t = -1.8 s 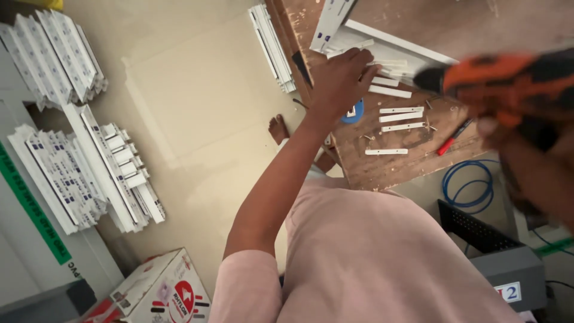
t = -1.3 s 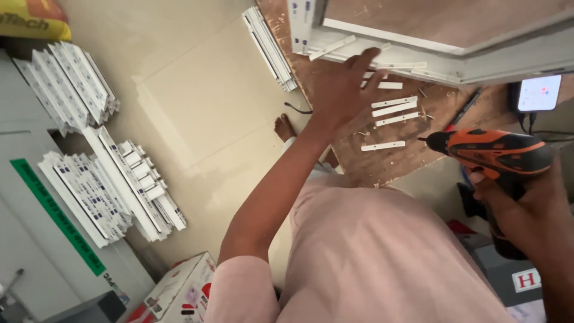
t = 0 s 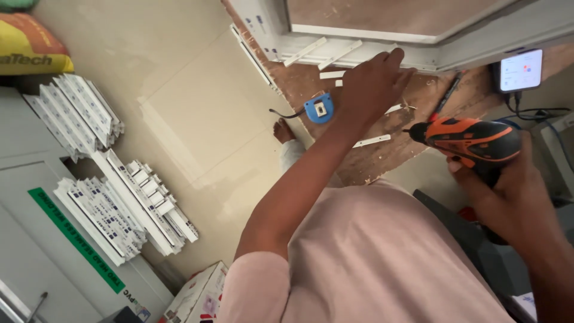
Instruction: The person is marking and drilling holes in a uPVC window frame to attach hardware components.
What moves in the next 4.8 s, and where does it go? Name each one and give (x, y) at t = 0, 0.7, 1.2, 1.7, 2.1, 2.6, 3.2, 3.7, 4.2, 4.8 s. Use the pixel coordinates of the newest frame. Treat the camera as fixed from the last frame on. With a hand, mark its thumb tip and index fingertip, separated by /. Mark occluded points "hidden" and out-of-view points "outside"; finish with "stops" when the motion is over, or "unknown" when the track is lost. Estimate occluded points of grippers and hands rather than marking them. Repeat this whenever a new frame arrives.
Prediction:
orange and black cordless drill: (475, 148) (480, 148) (563, 74) outside outside outside stops
blue tape measure: (319, 109) (319, 109) (319, 109) (319, 109) (319, 109) (319, 109) (323, 108) (347, 119) (350, 124) (352, 126)
red and black marker pen: (446, 97) (446, 97) (446, 97) (446, 97) (446, 97) (446, 97) (457, 93) (446, 96) stops
left hand: (412, 71)/(397, 57) (421, 59)/(403, 60) (375, 151)/(372, 131) (364, 149)/(357, 140) (370, 153)/(362, 142) (368, 154)/(352, 112) (355, 154)/(347, 100) (359, 156)/(363, 113) (350, 155)/(339, 118) (347, 153)/(340, 122)
right hand: (454, 164)/(485, 138) (461, 165)/(497, 142) unknown

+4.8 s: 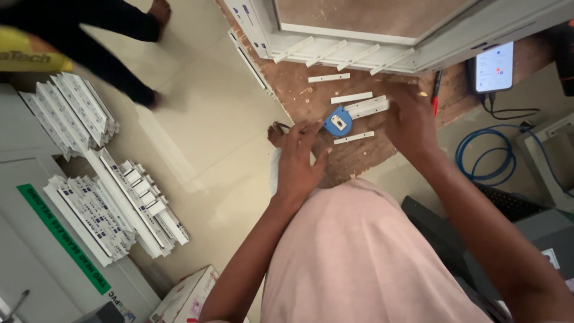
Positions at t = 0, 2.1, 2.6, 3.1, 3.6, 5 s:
white uPVC window frame with mesh: (363, 29) outside outside outside outside (324, 5)
left hand: (328, 153)/(320, 121) outside outside outside outside outside

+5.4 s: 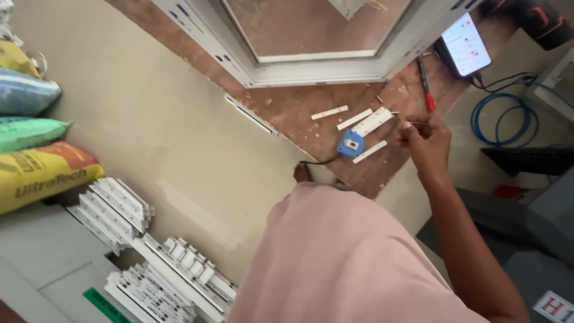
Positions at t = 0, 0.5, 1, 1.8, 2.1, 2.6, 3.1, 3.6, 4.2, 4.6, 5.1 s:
white uPVC window frame with mesh: (318, 36) (383, 61) outside stops
blue tape measure: (351, 144) (351, 144) (377, 150) (360, 155) (358, 151) (361, 145) (359, 148) (353, 146) (369, 138) (346, 155) (346, 155)
white plastic strip: hidden hidden hidden hidden hidden hidden hidden outside (493, 74) (368, 139) (275, 84)
left hand: (183, 68)/(158, 53) (281, 102)/(253, 82) (393, 163)/(377, 133) (372, 165)/(370, 142) (374, 164)/(365, 135) (379, 165)/(365, 127) (382, 167)/(364, 124) (376, 156)/(347, 122) (381, 125)/(368, 109) (369, 128)/(361, 117) (268, 89)/(237, 88)
right hand: (407, 125)/(408, 120) (419, 137)/(417, 127) (421, 157)/(414, 147) (421, 164)/(419, 156) (430, 153)/(433, 139) (462, 101)/(465, 85) outside outside (475, 91)/(506, 51) (379, 143)/(380, 138) (297, 98)/(297, 86)

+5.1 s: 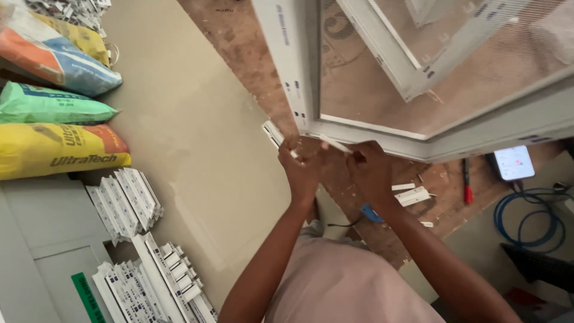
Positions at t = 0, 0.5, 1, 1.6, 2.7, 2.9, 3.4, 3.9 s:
white uPVC window frame with mesh: (404, 76) (401, 83) (406, 91) (417, 91) stops
white plastic strip: (332, 143) (330, 140) (334, 142) (337, 144) (344, 146) (345, 147) (344, 146) (348, 143)
left hand: (326, 146)/(297, 138) (330, 130)/(306, 122) (330, 136)/(307, 123) (334, 156)/(329, 140) (335, 158)/(340, 138) (339, 159)/(342, 138) (337, 154)/(341, 137) (336, 151)/(340, 137)
right hand: (348, 159)/(351, 149) (339, 150)/(336, 143) (348, 154)/(345, 145) (351, 154)/(346, 141) (354, 157)/(349, 144) (354, 157)/(350, 145) (353, 156)/(350, 143) (355, 156)/(355, 133)

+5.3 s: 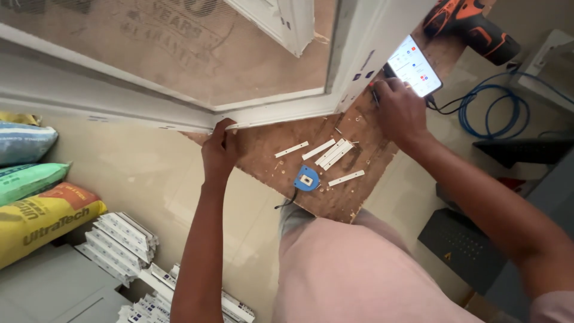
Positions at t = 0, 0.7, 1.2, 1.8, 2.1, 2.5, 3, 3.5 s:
white plastic strip: (239, 127) (237, 126) (237, 126) (240, 123) (237, 127) (233, 123) (230, 118) (270, 146)
left hand: (231, 132)/(233, 123) (230, 131)/(232, 122) (232, 130)/(232, 122) (233, 133)/(235, 123) (232, 132)/(234, 121) (230, 129)/(230, 119) (230, 121)/(230, 114) (271, 148)/(268, 137)
right hand: (379, 99)/(377, 86) (423, 63)/(418, 63) (508, 2)/(505, 6) (462, 51)/(469, 48) (468, 58)/(468, 60) (490, 74)/(494, 71) (547, 108)/(551, 109) (509, 241)/(514, 243)

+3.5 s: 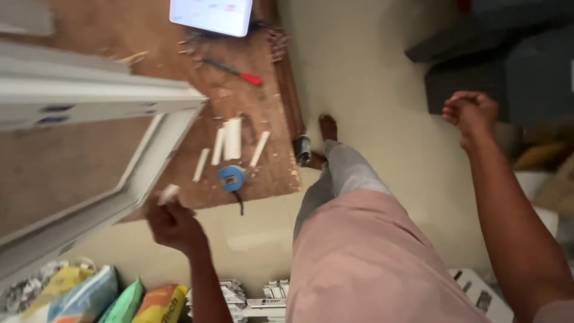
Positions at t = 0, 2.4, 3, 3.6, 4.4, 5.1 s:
white plastic strip: (169, 194) (352, 170) (279, 170) (264, 168) (262, 159) (266, 158)
left hand: (170, 195)/(161, 189) (348, 182)/(344, 175) (279, 178)/(269, 173) (268, 174)/(256, 172) (267, 165)/(255, 163) (269, 164)/(259, 161)
right hand: (451, 96)/(457, 94) outside outside outside outside outside/(218, 2)

